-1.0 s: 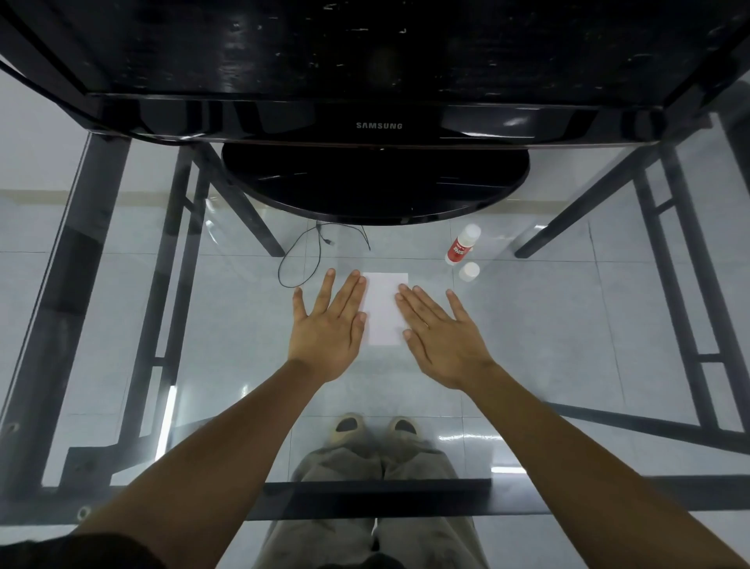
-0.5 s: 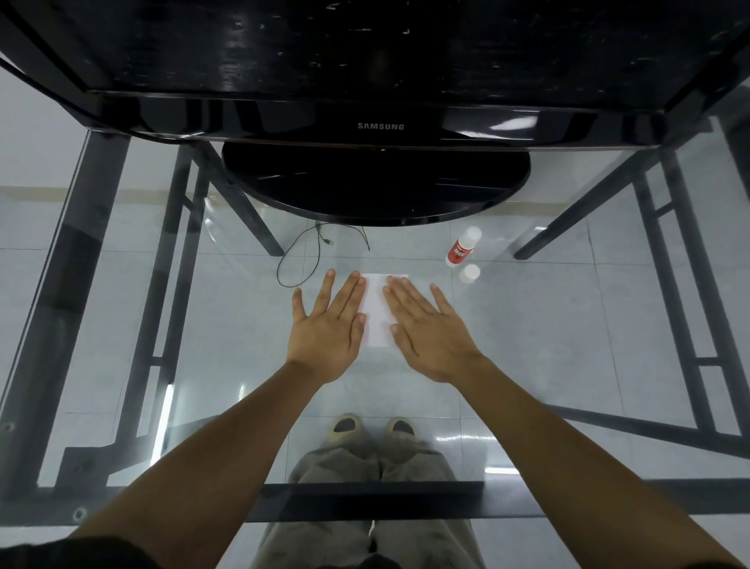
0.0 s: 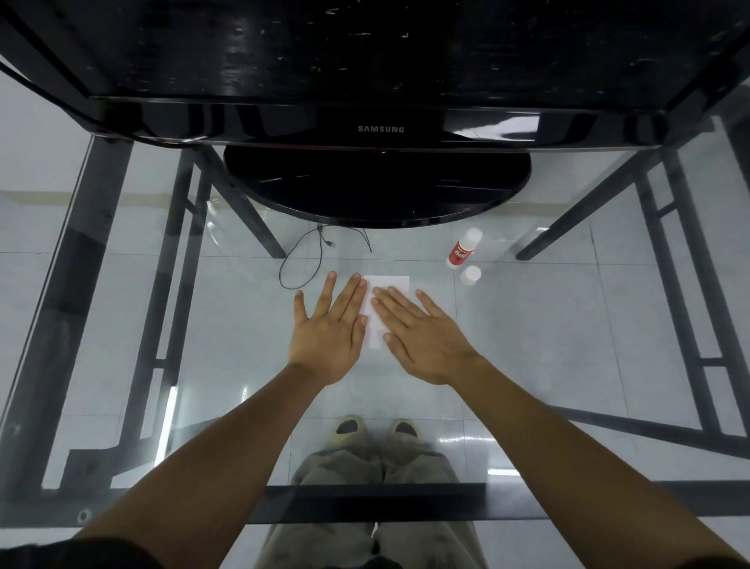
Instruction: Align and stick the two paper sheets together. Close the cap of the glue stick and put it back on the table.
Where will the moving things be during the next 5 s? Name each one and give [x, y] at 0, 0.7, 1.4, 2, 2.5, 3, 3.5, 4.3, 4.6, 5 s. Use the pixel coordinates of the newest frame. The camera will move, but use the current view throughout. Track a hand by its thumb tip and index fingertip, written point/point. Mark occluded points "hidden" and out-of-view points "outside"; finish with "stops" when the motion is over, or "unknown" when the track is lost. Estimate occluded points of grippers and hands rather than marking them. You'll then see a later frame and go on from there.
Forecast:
red and white glue stick: [463, 249] [463, 249] [463, 249] [463, 249] [464, 244] [403, 251] [397, 280] [395, 272] [395, 273] [395, 257]
left hand: [360, 315]/[357, 278] [360, 315]/[357, 279] [363, 310]/[356, 276] [453, 260]/[440, 224] [464, 259]/[455, 241] [407, 264]/[402, 251] [394, 299]/[367, 290] [379, 287]/[378, 284] [365, 270]/[391, 307] [362, 263]/[384, 288]
right hand: [388, 330]/[378, 292] [394, 322]/[386, 284] [400, 318]/[405, 280] [461, 333]/[490, 299] [456, 332]/[487, 298] [466, 266]/[466, 257] [401, 266]/[399, 277] [406, 245]/[402, 277] [405, 245]/[400, 276] [406, 233]/[401, 265]

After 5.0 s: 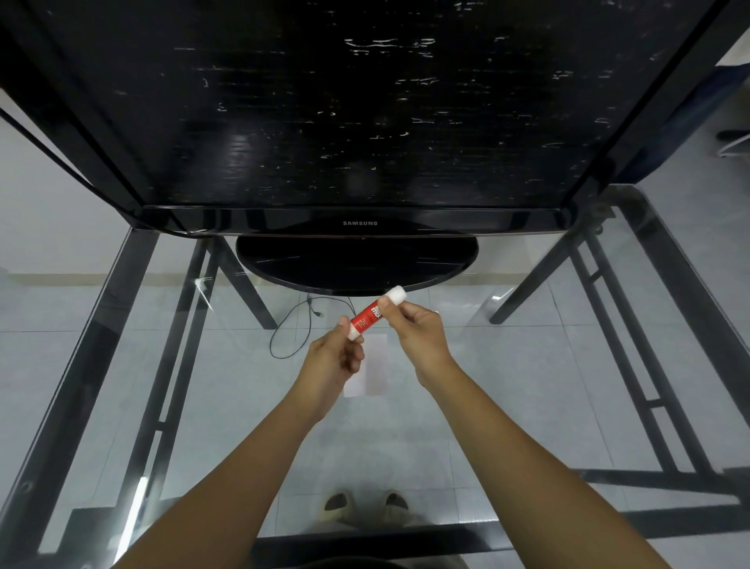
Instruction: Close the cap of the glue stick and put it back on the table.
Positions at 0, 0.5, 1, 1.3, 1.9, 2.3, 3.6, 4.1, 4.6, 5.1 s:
red and white glue stick: [371, 314] [370, 314] [370, 315] [373, 314] [374, 312] [367, 310] [375, 315] [378, 316] [388, 313] [409, 321]
left hand: [347, 320]/[364, 338] [345, 313]/[362, 335] [343, 312]/[364, 337] [348, 316]/[362, 325] [354, 316]/[365, 332] [346, 315]/[358, 320] [347, 321]/[358, 324] [353, 320]/[362, 325] [362, 312]/[370, 317] [327, 346]/[313, 321]
right hand: [379, 297]/[377, 321] [379, 296]/[376, 318] [380, 297]/[379, 319] [382, 298]/[380, 322] [384, 294]/[380, 317] [375, 314]/[392, 294] [411, 306]/[409, 289] [404, 308]/[402, 291] [398, 306]/[402, 302] [409, 322]/[408, 319]

